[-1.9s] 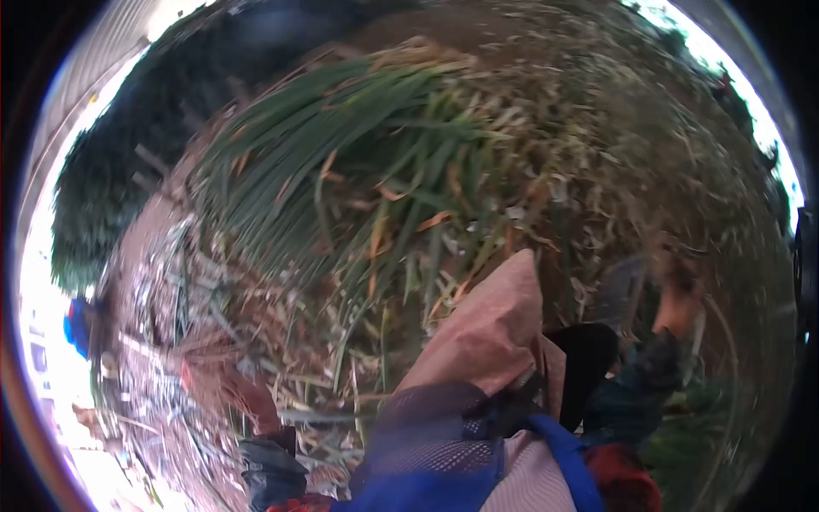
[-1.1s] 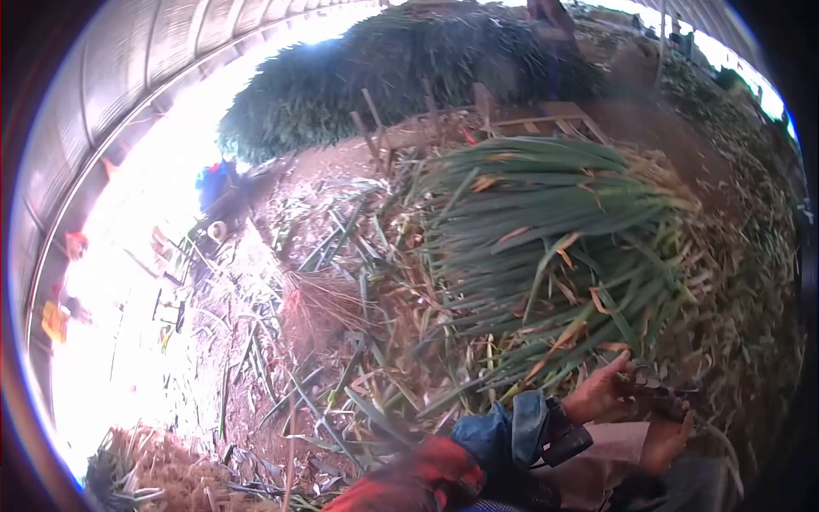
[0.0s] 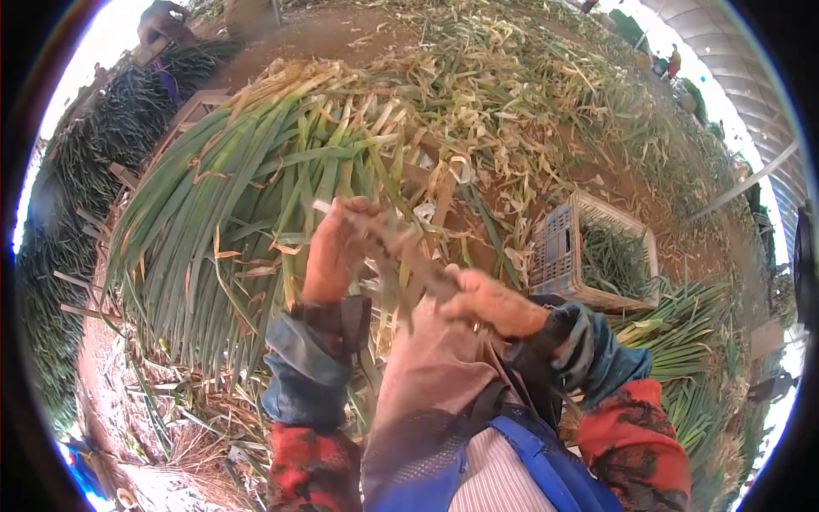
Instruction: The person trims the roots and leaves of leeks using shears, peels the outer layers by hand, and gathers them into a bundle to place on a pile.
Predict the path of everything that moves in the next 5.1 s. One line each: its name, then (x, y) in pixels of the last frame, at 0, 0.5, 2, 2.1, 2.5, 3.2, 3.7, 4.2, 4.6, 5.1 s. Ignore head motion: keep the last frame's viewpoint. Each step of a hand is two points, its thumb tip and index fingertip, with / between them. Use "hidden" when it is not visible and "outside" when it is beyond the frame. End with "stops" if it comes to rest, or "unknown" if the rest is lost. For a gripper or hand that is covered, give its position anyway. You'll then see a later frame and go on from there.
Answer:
metal shears-like trimming tool: (407, 256) (403, 235) (400, 231) (394, 222) (394, 184) (417, 209) (405, 198) (402, 190) (432, 185) (397, 214)
slender leek: hidden hidden hidden hidden (355, 135) (384, 171) (388, 200) (402, 232) (437, 208) (437, 208)
left hand: (337, 200)/(365, 203) (358, 188)/(370, 193) (391, 198)/(396, 200) (371, 190)/(372, 194) (335, 183)/(326, 179) (381, 206)/(376, 201) (382, 250)/(376, 231) (395, 277)/(389, 256) (350, 177)/(342, 169) (369, 252)/(368, 246)
right hand: (451, 308)/(437, 284) (426, 273)/(430, 242) (413, 275)/(414, 232) (407, 259)/(406, 229) (400, 216)/(402, 200) (429, 240)/(434, 223) (413, 227)/(422, 211) (414, 225)/(422, 207) (439, 215)/(449, 201) (410, 243)/(417, 225)

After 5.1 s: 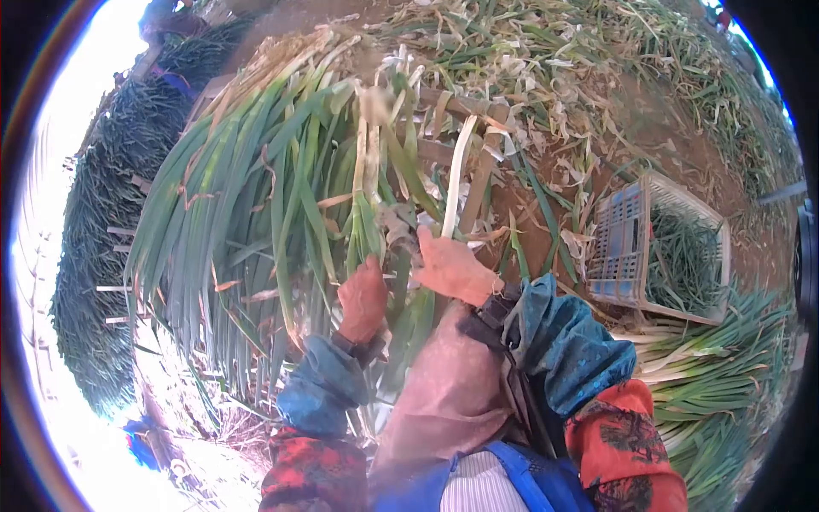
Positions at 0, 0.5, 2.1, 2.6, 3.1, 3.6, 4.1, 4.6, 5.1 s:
metal shears-like trimming tool: (401, 230) (402, 239) (425, 229) (414, 271) (409, 247) (409, 235) (395, 217) (454, 200) (388, 234)
thin leek with dry skin: (360, 192) (358, 200) (470, 120) (533, 153) stops
thick leek: (372, 192) (371, 201) (368, 220) (376, 213) (371, 210) (364, 272) (360, 304) (421, 213) (421, 213)
left hand: (373, 275)/(371, 268) (378, 278)/(373, 270) (330, 115)/(342, 115) (374, 239)/(356, 216) (380, 237)/(364, 231) (373, 311)/(366, 294) (377, 327)/(377, 313) (379, 202)/(371, 187) (351, 249)/(342, 242)
right hand: (419, 269)/(428, 243) (424, 279)/(432, 254) (443, 273)/(442, 238) (436, 311)/(442, 280) (427, 287)/(436, 261) (424, 273)/(436, 249) (414, 257)/(424, 235) (462, 241)/(477, 214) (412, 275)/(422, 248)

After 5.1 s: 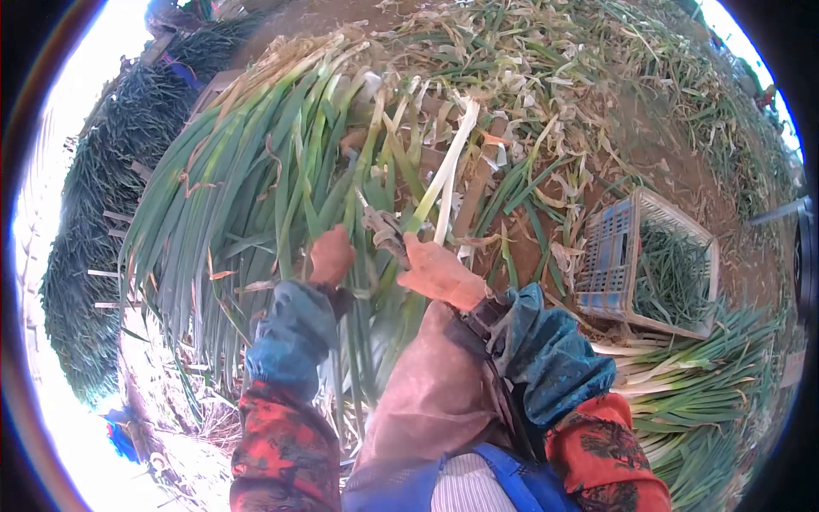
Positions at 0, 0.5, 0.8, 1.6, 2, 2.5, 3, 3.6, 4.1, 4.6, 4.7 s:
metal shears-like trimming tool: (385, 233) (410, 220) (396, 227) (399, 243) (400, 237) (399, 212) (410, 212) (458, 210) (409, 217) (407, 226) (397, 229)
leek with curved white stem: (363, 160) (375, 151) (380, 151) (357, 203) (360, 217) (367, 275) (364, 285) (413, 234) (420, 199) stops
left hand: (347, 247)/(338, 240) (370, 202)/(358, 196) (371, 197)/(361, 188) (355, 252)/(344, 232) (358, 252)/(348, 235) (368, 322)/(355, 293) (369, 329)/(354, 297) (409, 273)/(399, 254) (346, 175)/(346, 166) (361, 186)/(355, 180) (365, 187)/(355, 181)
right hand: (406, 274)/(417, 248) (425, 263)/(436, 245) (413, 267)/(425, 248) (417, 291)/(430, 266) (415, 283)/(429, 261) (411, 251)/(424, 232) (421, 258)/(432, 241) (457, 248)/(474, 228) (420, 259)/(432, 233) (425, 272)/(432, 253) (420, 276)/(430, 255)

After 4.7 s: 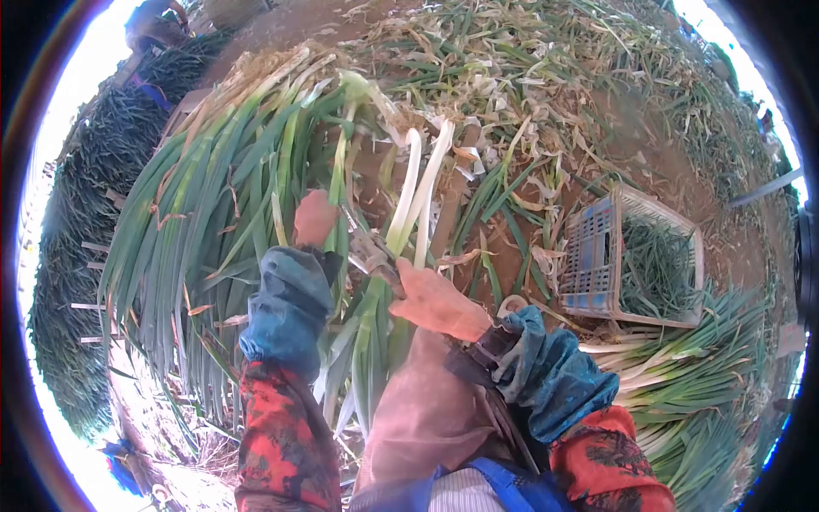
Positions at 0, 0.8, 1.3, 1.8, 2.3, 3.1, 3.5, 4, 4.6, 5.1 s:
metal shears-like trimming tool: (372, 255) (446, 229) (428, 235) (458, 226) (467, 211) (409, 231) (366, 253) (370, 281) (367, 265) (387, 242)
leek with curved white stem: (394, 230) (390, 253) hidden hidden hidden hidden hidden hidden hidden hidden
thin green leek: (337, 183) (380, 252) (373, 260) hidden hidden hidden hidden hidden hidden hidden
bunch of peeled leeks: hidden hidden (387, 266) (394, 247) (402, 242) (382, 255) stops
long leek: hidden hidden hidden hidden hidden (284, 152) (290, 168) (307, 231) (320, 236) (352, 283)
left hand: (337, 209)/(327, 203) (376, 292)/(372, 288) (376, 315)/(374, 309) (397, 302)/(396, 276) (389, 300)/(387, 279) (296, 218)/(276, 207) (288, 256)/(284, 244) (308, 279)/(306, 271) (334, 276)/(317, 249) (371, 313)/(351, 280)
right hand: (401, 302)/(409, 279) (448, 272)/(467, 251) (438, 280)/(455, 258) (459, 261)/(477, 244) (466, 250)/(483, 233) (422, 275)/(434, 250) (388, 300)/(394, 266) (396, 318)/(402, 292) (389, 306)/(398, 280) (407, 283)/(417, 261)

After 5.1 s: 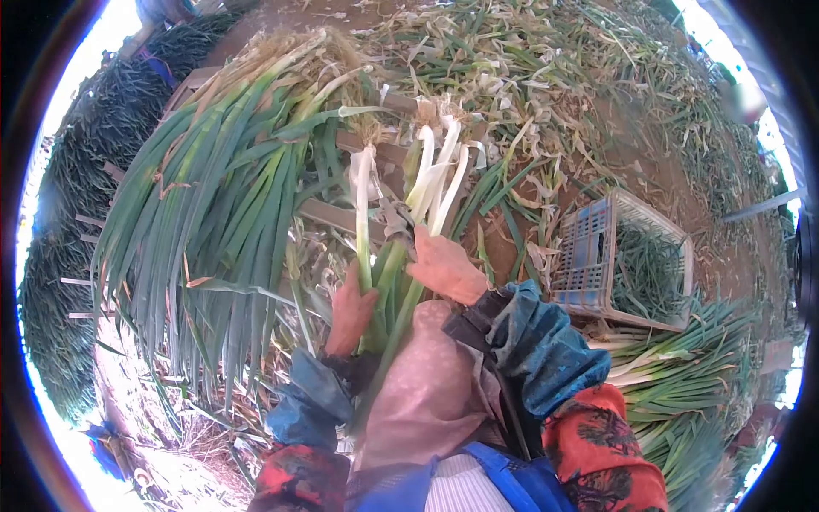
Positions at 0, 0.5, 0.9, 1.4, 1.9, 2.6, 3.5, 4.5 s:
metal shears-like trimming tool: (397, 221) (435, 211) (448, 202) (380, 230) (382, 252) (372, 259) (402, 230) (449, 184)
bunch of peeled leeks: (424, 212) (424, 212) (415, 222) (415, 222) (415, 222) (415, 222) (415, 222) (412, 238)
long leek: (363, 256) (395, 227) (394, 226) (368, 222) (368, 222) (368, 222) (368, 222) (395, 237)
leek with bent stem: hidden hidden (309, 117) (304, 147) (326, 198) (334, 203) (370, 256) (357, 249)
left hand: (374, 291)/(356, 258) (399, 271)/(386, 234) (403, 277)/(389, 247) (281, 252)/(276, 244) (330, 284)/(318, 273) (335, 232)/(322, 219) (369, 290)/(363, 269) (395, 287)/(384, 262)
right hand: (414, 262)/(425, 242) (446, 251)/(462, 231) (453, 239)/(471, 221) (396, 277)/(406, 244) (401, 289)/(412, 266) (397, 297)/(405, 269) (418, 270)/(431, 247) (453, 225)/(467, 208)

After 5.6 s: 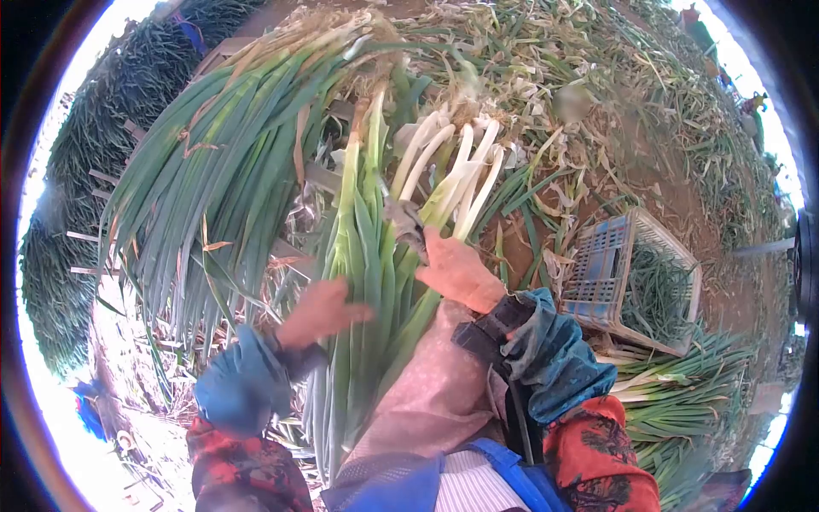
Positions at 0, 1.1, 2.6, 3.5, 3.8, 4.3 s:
metal shears-like trimming tool: (408, 228) (403, 246) hidden hidden hidden (461, 203)
thick leafy leek: (346, 211) (365, 238) (404, 226) (402, 184) (409, 205) (410, 212)
unpeeled leafy leek: (372, 173) (355, 152) stops
left hand: (351, 313)/(341, 299) (367, 284)/(352, 259) (396, 285)/(396, 259) (388, 207)/(388, 180) (387, 245)/(385, 226) (393, 260)/(389, 234)
right hand: (426, 267)/(436, 247) (421, 294)/(429, 262) (431, 264)/(432, 258) (462, 247)/(469, 241) (469, 243)/(473, 236) (471, 241)/(480, 230)

